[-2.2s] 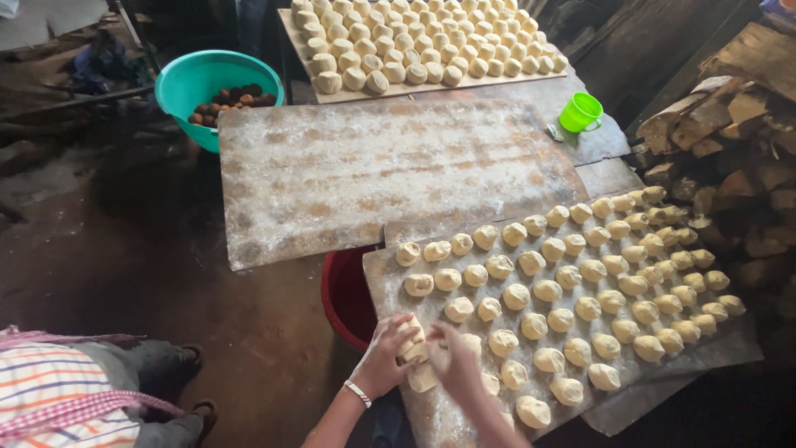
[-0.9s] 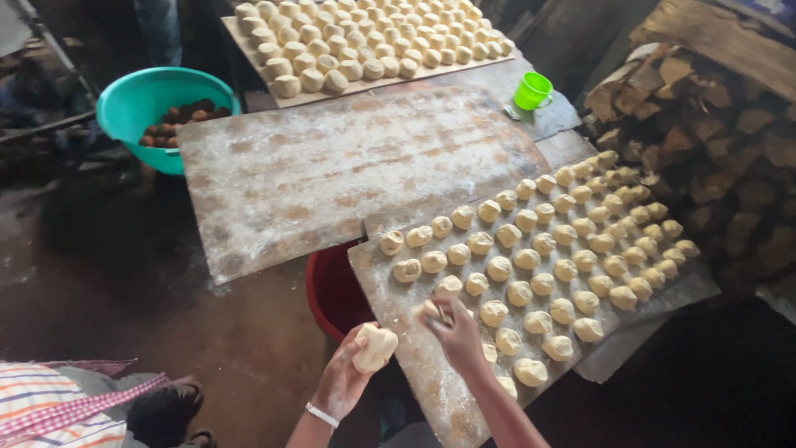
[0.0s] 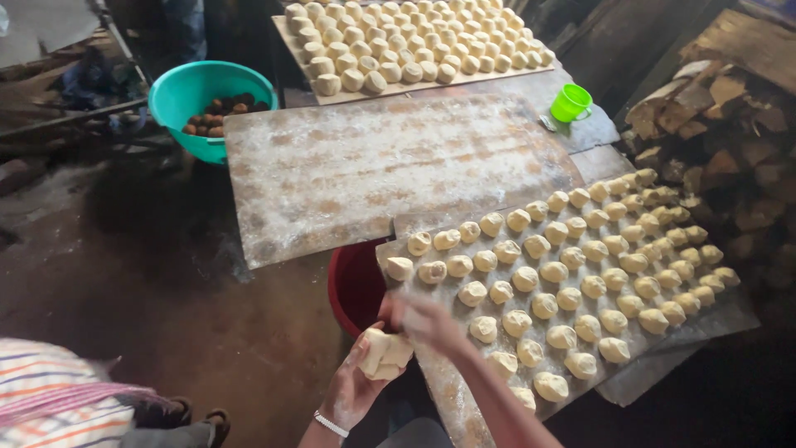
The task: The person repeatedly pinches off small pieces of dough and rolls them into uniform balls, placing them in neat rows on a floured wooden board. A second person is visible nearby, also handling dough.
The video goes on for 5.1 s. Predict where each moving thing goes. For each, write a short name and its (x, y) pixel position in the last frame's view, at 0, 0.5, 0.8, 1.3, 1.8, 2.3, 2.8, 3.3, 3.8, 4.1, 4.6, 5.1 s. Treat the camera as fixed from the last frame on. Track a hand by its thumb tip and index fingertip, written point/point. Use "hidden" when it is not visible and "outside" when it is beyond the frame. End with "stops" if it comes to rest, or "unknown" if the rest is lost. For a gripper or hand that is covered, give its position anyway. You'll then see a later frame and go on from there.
small handful of dough: (386, 355) (414, 354) (400, 352) (391, 353) (400, 359) (408, 382) (384, 375) (392, 368) (423, 364) (462, 334) (466, 326) (457, 344)
pale dough ball: hidden hidden (442, 338) (446, 309) (441, 312) (449, 304) (449, 304) (434, 304) stops
pale dough ball: hidden hidden hidden hidden hidden (428, 349) (408, 299) stops
left hand: (362, 341)/(383, 330) (395, 339)/(409, 335) (386, 334)/(401, 330) (381, 337)/(395, 334) (389, 340)/(404, 338) (418, 367)/(424, 369) (391, 363)/(396, 362) (397, 353)/(402, 352) (413, 343)/(434, 348) (419, 351)/(427, 348) (471, 346)/(469, 316) (461, 344)/(456, 333)
right hand: (393, 324)/(383, 293) (431, 357)/(433, 337) (450, 343)/(449, 326) (440, 319)/(447, 298) (428, 330)/(431, 304) (432, 352)/(435, 337) (408, 311)/(403, 291) (433, 315)/(432, 298) (416, 372)/(420, 347) (458, 334)/(459, 324) (498, 357)/(496, 345) (550, 353)/(541, 341)

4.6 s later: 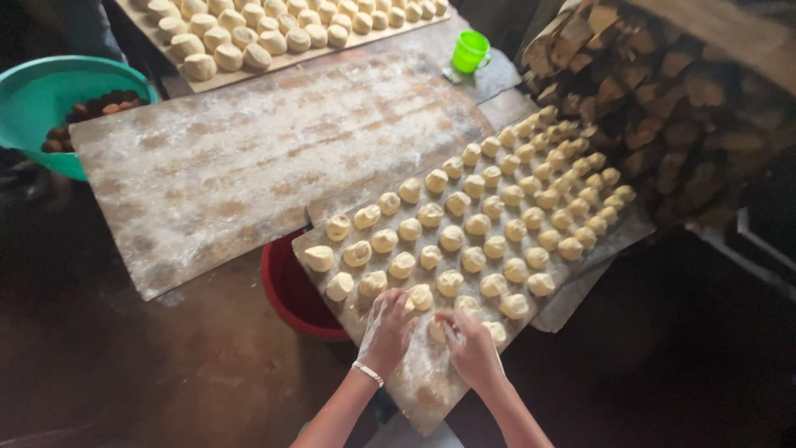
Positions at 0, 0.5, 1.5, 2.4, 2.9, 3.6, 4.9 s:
small handful of dough: (407, 304) (403, 322) stops
left hand: (416, 321)/(407, 293) (408, 321)/(400, 312) (408, 320)/(399, 308) (462, 340)/(455, 331) (478, 357)/(474, 360) (455, 372)/(447, 367) (478, 353)/(476, 348)
right hand: (442, 327)/(438, 315) (490, 309)/(480, 299) (515, 330)/(505, 323) (516, 326)/(509, 320) (525, 334)/(524, 325) (509, 337)/(506, 326) (513, 333)/(508, 326)

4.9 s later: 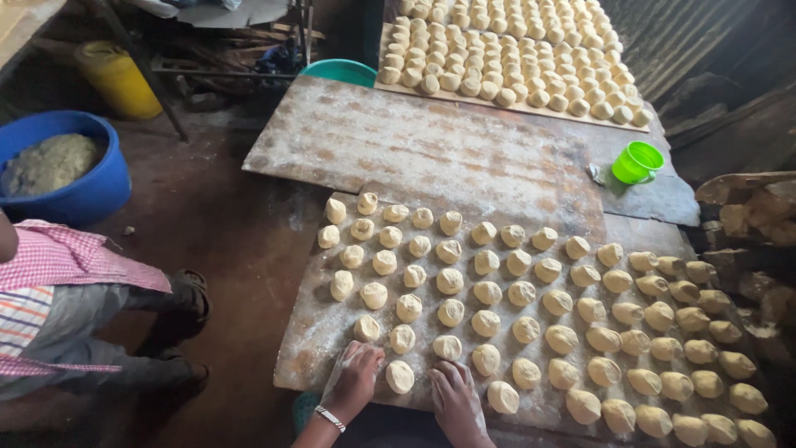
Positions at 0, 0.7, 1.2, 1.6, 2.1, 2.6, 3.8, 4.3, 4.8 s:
bunch of cut dough pieces: hidden hidden (330, 325) (331, 336) (325, 324) (328, 265) (247, 325) (208, 338) (191, 339)
pale dough ball: hidden hidden hidden hidden hidden (367, 234) (339, 308) (329, 315) (324, 315)
pale dough ball: hidden hidden hidden hidden hidden hidden (280, 297) (232, 315) (195, 321)
pale dough ball: hidden hidden hidden hidden hidden hidden (246, 287) (198, 303) (180, 304)
left hand: (378, 362)/(380, 356) (323, 334)/(324, 331) (310, 327)/(304, 305) (333, 376)/(320, 300) (319, 322)/(321, 288) (295, 228)/(345, 224) (207, 291)/(256, 280) (160, 307)/(209, 295) (148, 301)/(200, 296)
right hand: (433, 387)/(431, 372) (432, 381)/(430, 359) (386, 318)/(386, 303) (345, 341)/(331, 290) (324, 312)/(322, 280) (365, 238)/(362, 208) (339, 314)/(344, 295) (325, 325)/(327, 307) (222, 316)/(224, 304)

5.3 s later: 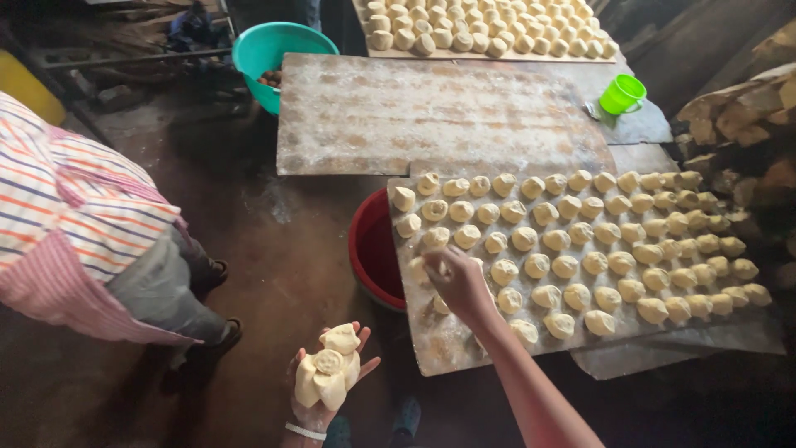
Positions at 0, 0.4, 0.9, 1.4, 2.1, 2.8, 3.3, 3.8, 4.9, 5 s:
bunch of cut dough pieces: (328, 368) (322, 373) (358, 375) (381, 383) (367, 382) (382, 396) (382, 407) (370, 398) (382, 366) (384, 367)
pale dough ball: (423, 268) (408, 252) (417, 251) stops
pale dough ball: (341, 339) (334, 342) (379, 347) (452, 344) (446, 329) (452, 337) stops
left hand: (297, 348)/(329, 330) (292, 358)/(322, 336) (336, 346)/(375, 324) (370, 348)/(410, 341) (352, 347)/(388, 337) (365, 367)/(399, 347) (369, 386)/(404, 356) (355, 376)/(389, 348) (376, 359)/(382, 333) (391, 372)/(390, 341)
right hand: (424, 270)/(420, 258) (416, 258)/(396, 247) (395, 363)/(382, 330) (464, 356)/(456, 333) (445, 345)/(440, 328) (393, 394)/(386, 364) (419, 371)/(412, 351) (453, 304)/(439, 290) (398, 382)/(395, 346) (408, 377)/(404, 346)

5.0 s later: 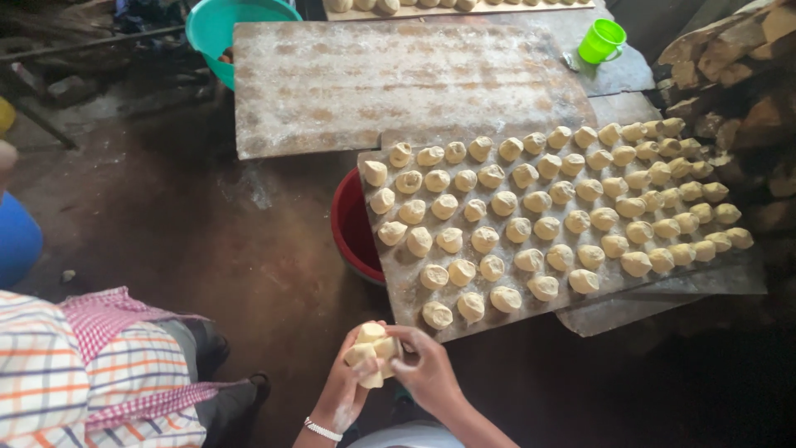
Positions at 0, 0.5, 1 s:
bunch of cut dough pieces: (371, 355) (358, 358) (331, 361)
pale dough ball: hidden (391, 340) (414, 277)
left hand: (378, 359)/(375, 327) (355, 361)/(367, 330) (313, 360)/(334, 335)
right hand: (396, 362)/(390, 331) (385, 363)/(389, 330) (427, 282)/(408, 265)

